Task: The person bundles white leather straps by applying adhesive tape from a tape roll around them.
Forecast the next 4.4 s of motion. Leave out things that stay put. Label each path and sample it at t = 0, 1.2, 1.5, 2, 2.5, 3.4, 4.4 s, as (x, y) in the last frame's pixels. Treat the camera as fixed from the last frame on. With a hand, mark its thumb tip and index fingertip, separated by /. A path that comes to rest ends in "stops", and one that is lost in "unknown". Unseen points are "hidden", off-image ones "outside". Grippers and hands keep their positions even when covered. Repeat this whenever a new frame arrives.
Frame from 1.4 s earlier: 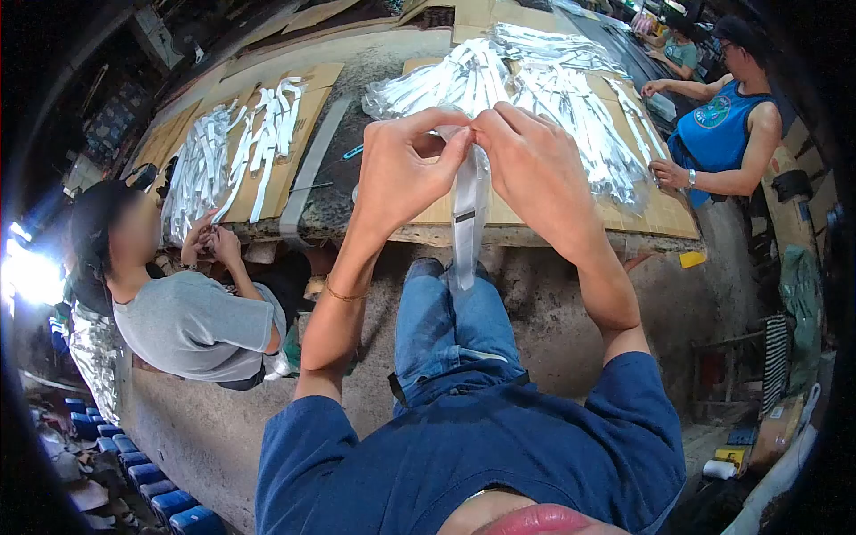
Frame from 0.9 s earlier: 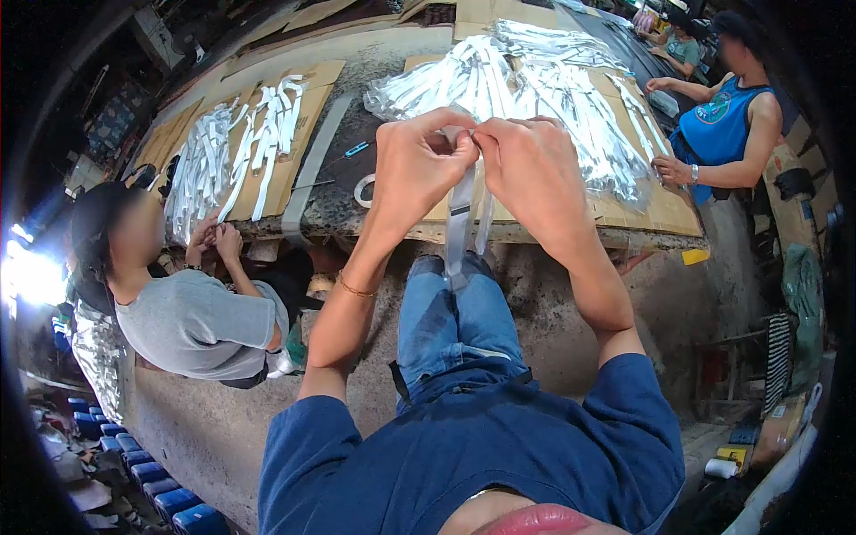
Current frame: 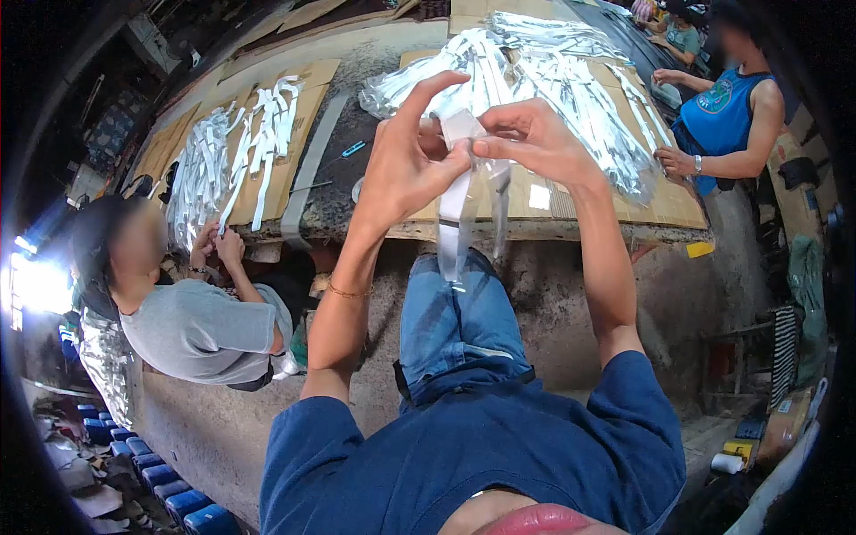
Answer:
white strap in clear plastic sleeve: (455, 194) (460, 104) (455, 80) (439, 87) (410, 214) stops
roll of clear tape: (360, 191) (360, 191) (360, 191) (360, 191) (360, 191) (368, 187) (386, 316)
left hand: (457, 148)/(457, 82) (465, 164)/(456, 147) (446, 209)/(447, 213) (416, 228)/(420, 232) (399, 256)/(402, 261) (378, 191)/(373, 192) (400, 321)/(392, 318)
right hand: (474, 148)/(476, 147) (470, 86)/(467, 89) (474, 45)/(475, 51) (487, 56)/(495, 68) (473, 175)/(470, 174) (395, 177)/(399, 176) (446, 267)/(450, 267)

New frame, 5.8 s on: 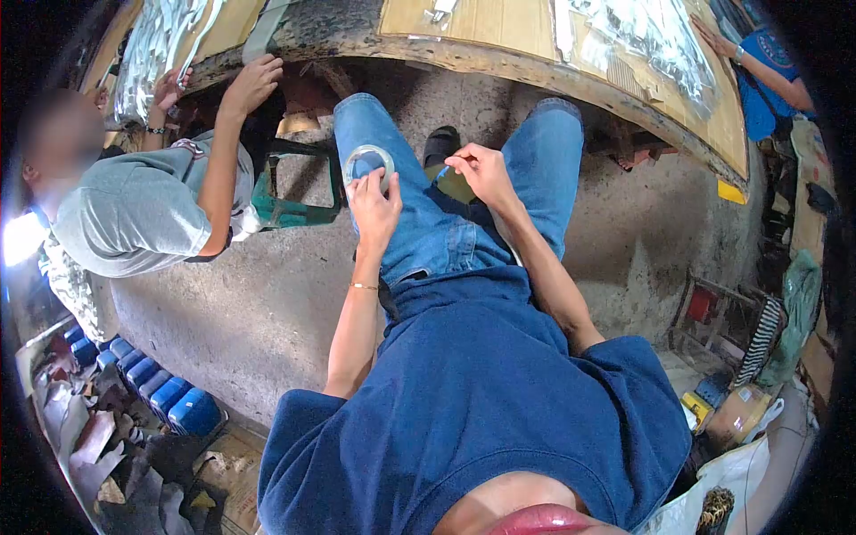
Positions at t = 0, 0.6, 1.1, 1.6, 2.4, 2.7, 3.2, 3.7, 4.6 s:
roll of clear tape: (369, 169) (375, 164) (368, 167) (373, 165) (400, 158) (406, 155) (371, 166) (370, 165) (451, 145)
thin blue tool: (443, 173) (443, 166) (444, 162) (443, 172) hidden hidden hidden (449, 124) (473, 141)
left hand: (395, 175)/(384, 172) (403, 175)/(393, 171) (395, 174)/(384, 170) (399, 174)/(389, 170) (426, 174)/(416, 168) (431, 169)/(421, 164) (395, 173)/(384, 170) (395, 172)/(385, 170) (474, 156)/(456, 145)
right hand: (452, 159)/(454, 160) (445, 155)/(448, 157) (445, 138)/(451, 142) (436, 154)/(445, 153) (452, 160)/(467, 160) (452, 153)/(462, 155) (458, 123)/(468, 124) (471, 107)/(470, 113) (479, 108)/(471, 110)

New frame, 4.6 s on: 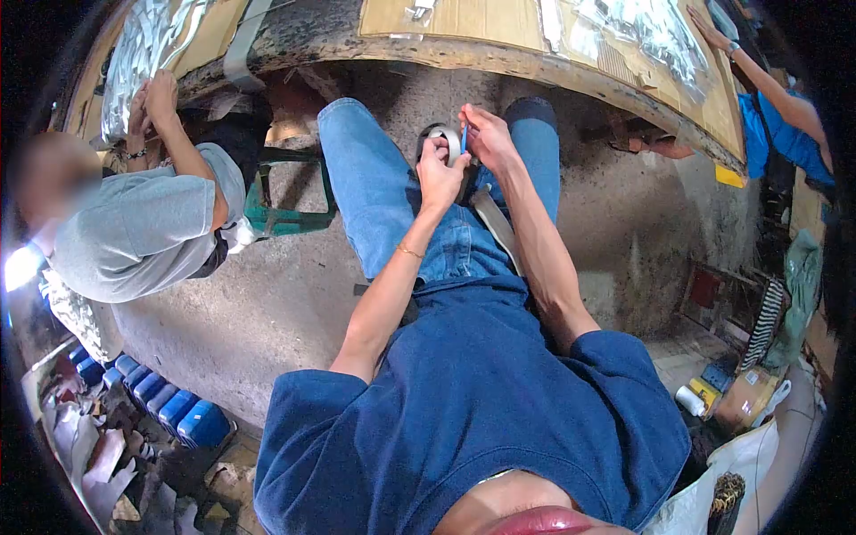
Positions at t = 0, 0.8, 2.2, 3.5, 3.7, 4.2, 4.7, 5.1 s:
roll of clear tape: (441, 144) (388, 130) (362, 117) (383, 121) (381, 125) (379, 123) (375, 126) (383, 127)
thin blue tool: (464, 139) (452, 167) hidden hidden hidden (450, 168) (441, 164) (443, 167)
left hand: (465, 154)/(446, 144) (414, 131)/(394, 132) (390, 122)/(365, 124) (410, 129)/(389, 124) (408, 134)/(387, 129) (406, 133)/(384, 128) (402, 136)/(378, 131) (410, 136)/(387, 133)
right hand: (468, 105)/(460, 108) (464, 128)/(469, 129) (448, 172)/(455, 168) (451, 161)/(451, 153) (450, 158)/(452, 152) (457, 141)/(460, 136) (457, 137)/(462, 132) (461, 134)/(465, 132)

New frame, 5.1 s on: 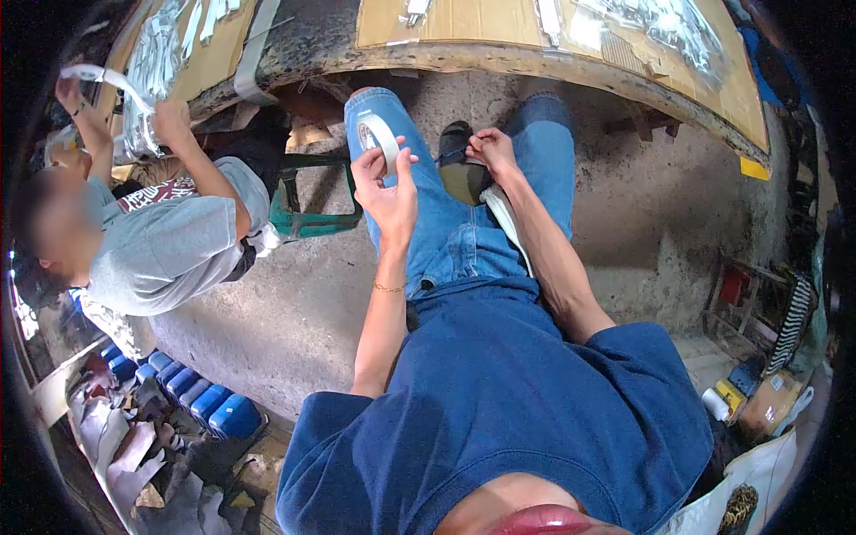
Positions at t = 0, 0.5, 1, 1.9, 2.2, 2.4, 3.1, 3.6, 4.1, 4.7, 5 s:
roll of clear tape: (379, 142) (374, 149) (381, 149) (393, 146) (391, 145) (389, 145) (363, 159) (373, 164) (366, 126) (329, 60) (340, 73)
thin blue tool: (454, 170) (456, 173) (459, 176) hidden hidden hidden hidden (479, 153) (504, 82) (499, 66) (508, 75)
right hand: (470, 136)/(475, 134) (460, 165)/(457, 161) (470, 176)/(462, 171) (458, 173)/(456, 172) (458, 173)/(457, 173) (459, 173)/(458, 173) (463, 166)/(458, 167) (504, 122)/(512, 111) (555, 72)/(557, 75) (546, 80)/(549, 90) (546, 98)/(548, 107)

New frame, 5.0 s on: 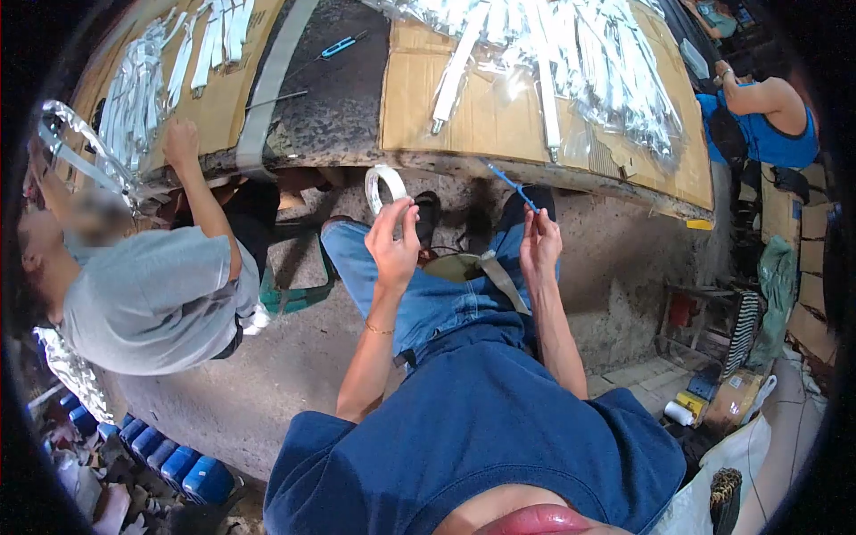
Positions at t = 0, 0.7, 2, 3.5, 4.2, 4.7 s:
roll of clear tape: (387, 191) (379, 181) (380, 176) (375, 115) stops
thin blue tool: (514, 187) (474, 181) (458, 180) (479, 230) (484, 209) (486, 211)
left hand: (410, 208)/(407, 199) (410, 198)/(405, 189) (414, 183)/(404, 169) (471, 228)/(465, 228) (477, 183)/(476, 189) (481, 189)/(485, 200)
right hand: (544, 211)/(545, 219) (472, 211)/(468, 215) (459, 203)/(456, 196) (488, 235)/(493, 227) (491, 216)/(486, 222) (487, 221)/(483, 228)

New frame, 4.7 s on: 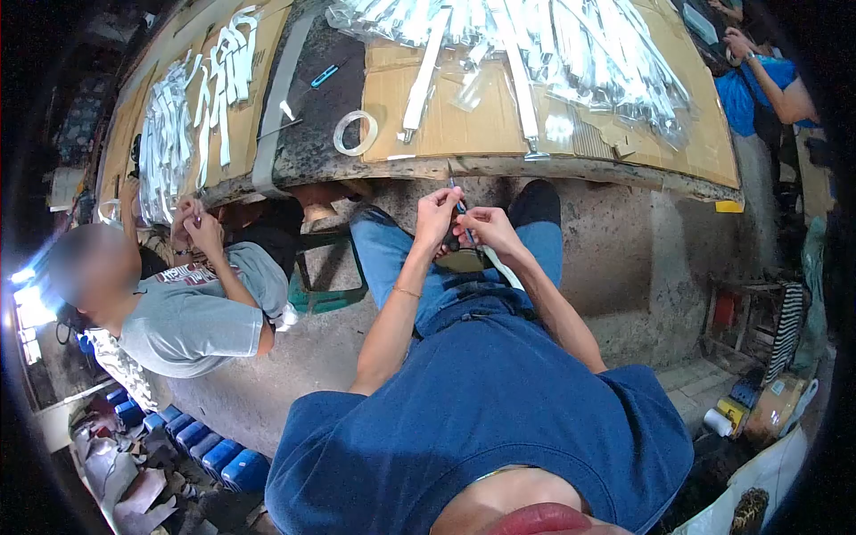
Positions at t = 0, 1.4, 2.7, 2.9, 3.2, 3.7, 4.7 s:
left hand: (455, 187)/(463, 198) (461, 195)/(464, 188) (469, 218)/(472, 210) (460, 213)/(457, 204) (453, 210)/(445, 206) (456, 212)/(450, 210) (359, 125)/(347, 123)
right hand: (460, 218)/(458, 225) (476, 220)/(480, 213) (475, 220)/(475, 210) (464, 215)/(463, 200) (480, 213)/(479, 202) (476, 212)/(476, 207) (353, 111)/(339, 110)

